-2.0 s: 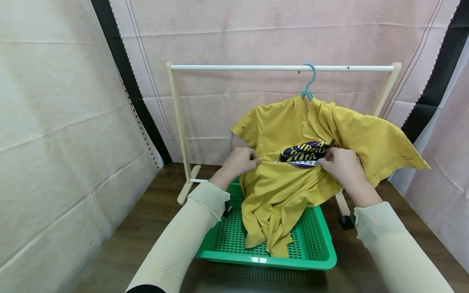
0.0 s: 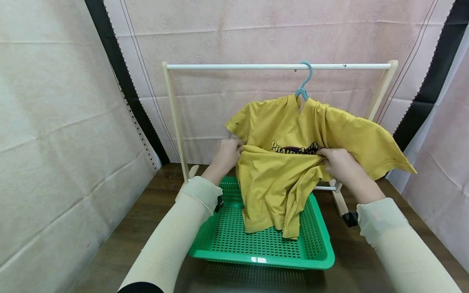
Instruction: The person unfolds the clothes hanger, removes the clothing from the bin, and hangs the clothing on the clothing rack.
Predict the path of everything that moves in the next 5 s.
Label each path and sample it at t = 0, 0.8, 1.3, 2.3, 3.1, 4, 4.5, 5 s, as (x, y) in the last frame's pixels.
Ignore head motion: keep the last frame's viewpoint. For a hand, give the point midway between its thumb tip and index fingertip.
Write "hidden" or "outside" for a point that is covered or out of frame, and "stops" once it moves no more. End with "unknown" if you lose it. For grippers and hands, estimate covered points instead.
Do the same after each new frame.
left hand: (243, 148) (255, 184) (251, 185) (244, 156) (253, 182) (243, 178) unknown
right hand: (318, 156) (293, 187) (298, 184) (310, 160) (289, 182) (298, 179) (305, 169) (313, 156)

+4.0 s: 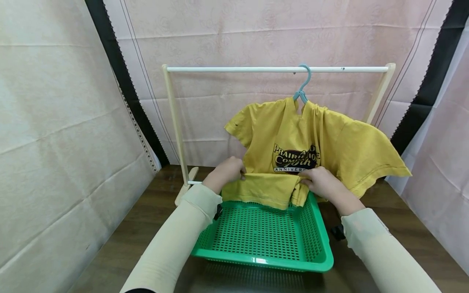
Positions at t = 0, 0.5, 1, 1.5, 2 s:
right hand: (297, 181) (304, 171) (312, 158) (311, 168) (302, 167)

